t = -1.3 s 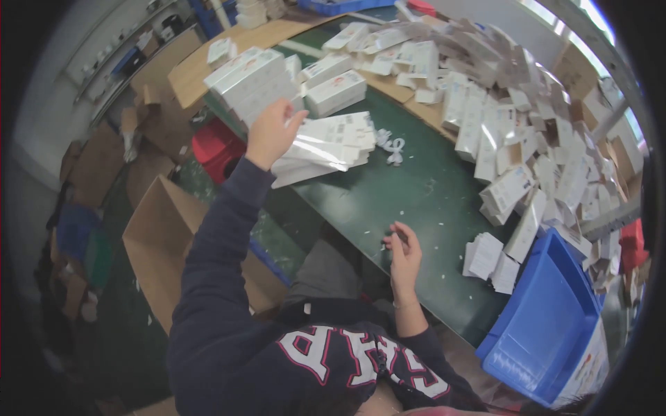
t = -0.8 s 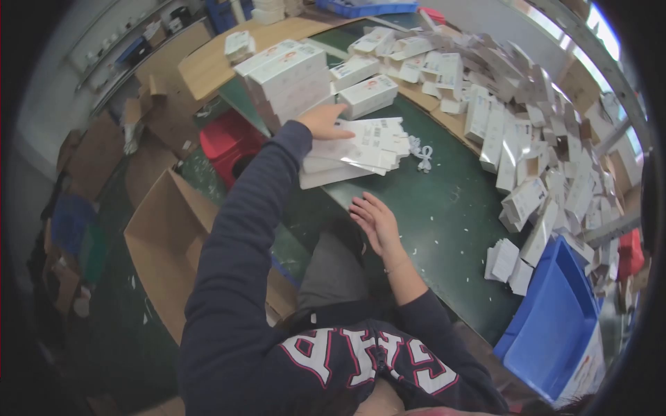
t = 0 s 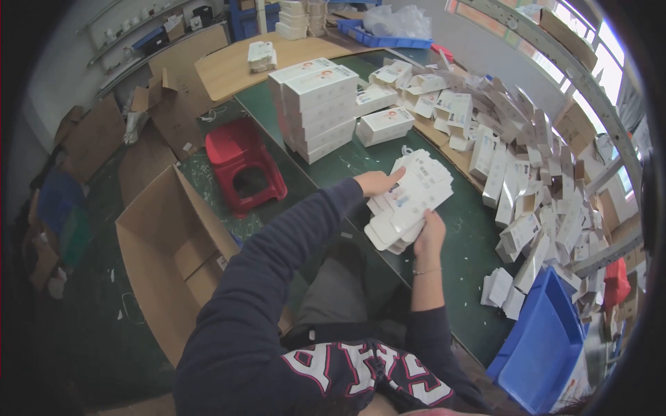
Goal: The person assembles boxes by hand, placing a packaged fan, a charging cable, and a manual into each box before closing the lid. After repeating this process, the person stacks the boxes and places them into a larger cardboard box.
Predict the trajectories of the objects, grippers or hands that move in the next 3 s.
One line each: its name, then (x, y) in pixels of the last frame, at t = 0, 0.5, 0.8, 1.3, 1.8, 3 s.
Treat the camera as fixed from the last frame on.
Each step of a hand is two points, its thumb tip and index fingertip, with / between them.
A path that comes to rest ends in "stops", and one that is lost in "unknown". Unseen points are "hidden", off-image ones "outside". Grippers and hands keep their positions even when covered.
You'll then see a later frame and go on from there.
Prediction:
stack of white fan boxes: (315, 108) (315, 108) (316, 106) (315, 109) (308, 120) (152, 256)
left hand: (404, 171)/(380, 183) (245, 79)/(273, 96) (280, 88)/(302, 103) (273, 90)/(311, 109) (266, 105)/(296, 112) (139, 267)/(143, 253)
right hand: (424, 209)/(421, 204) (359, 113)/(359, 142) (345, 99)/(329, 126) (350, 93)/(330, 120) (339, 109)/(315, 122) (162, 236)/(156, 251)

